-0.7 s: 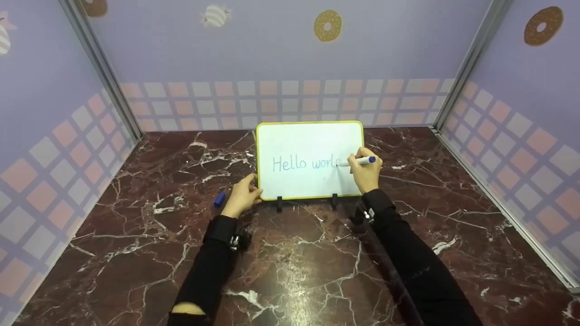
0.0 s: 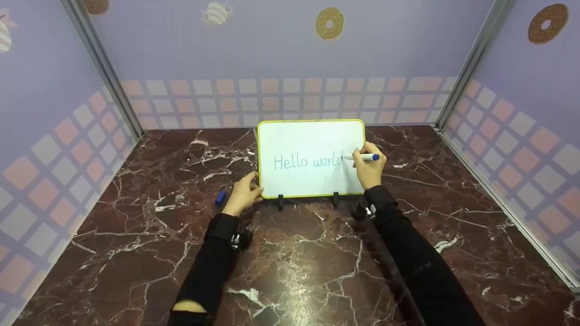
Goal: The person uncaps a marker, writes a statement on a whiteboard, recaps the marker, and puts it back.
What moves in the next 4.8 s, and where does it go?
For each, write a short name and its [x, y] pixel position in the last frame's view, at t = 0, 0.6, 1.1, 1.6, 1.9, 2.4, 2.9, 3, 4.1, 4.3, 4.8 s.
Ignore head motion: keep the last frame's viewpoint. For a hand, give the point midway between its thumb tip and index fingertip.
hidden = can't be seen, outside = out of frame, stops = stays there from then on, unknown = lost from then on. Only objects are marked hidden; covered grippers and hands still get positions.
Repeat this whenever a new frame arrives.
white marker with blue end: [362, 158] [369, 156] [370, 155] [372, 159] [371, 159] [386, 157] [396, 161] [396, 161] [377, 162] [362, 166] [338, 176]
blue marker cap: [220, 197] [220, 197] [220, 197] [220, 197] [220, 197] [220, 197] hidden hidden [256, 170] [277, 171] [297, 180]
left hand: [260, 179] [259, 178] [259, 178] [259, 179] [258, 178] [259, 179] [230, 182] [225, 188] [253, 170] [272, 172] [292, 179]
right hand: [356, 151] [366, 151] [364, 149] [368, 153] [368, 153] [382, 150] [393, 154] [392, 154] [372, 154] [357, 158] [334, 169]

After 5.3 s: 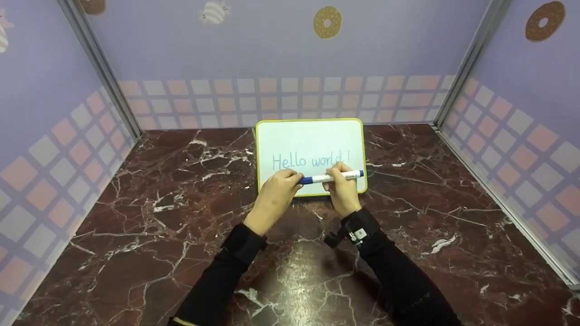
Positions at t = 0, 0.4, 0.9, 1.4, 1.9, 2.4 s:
white marker with blue end: [333, 177] [331, 178] [320, 168] [314, 172] [317, 175] [360, 158]
blue marker cap: [304, 180] [302, 179] [291, 170] [291, 173] [292, 176] [341, 147]
left hand: [300, 179] [298, 177] [287, 167] [285, 171] [287, 173] [264, 149]
right hand: [327, 170] [323, 170] [329, 156] [306, 170] [307, 173] [355, 154]

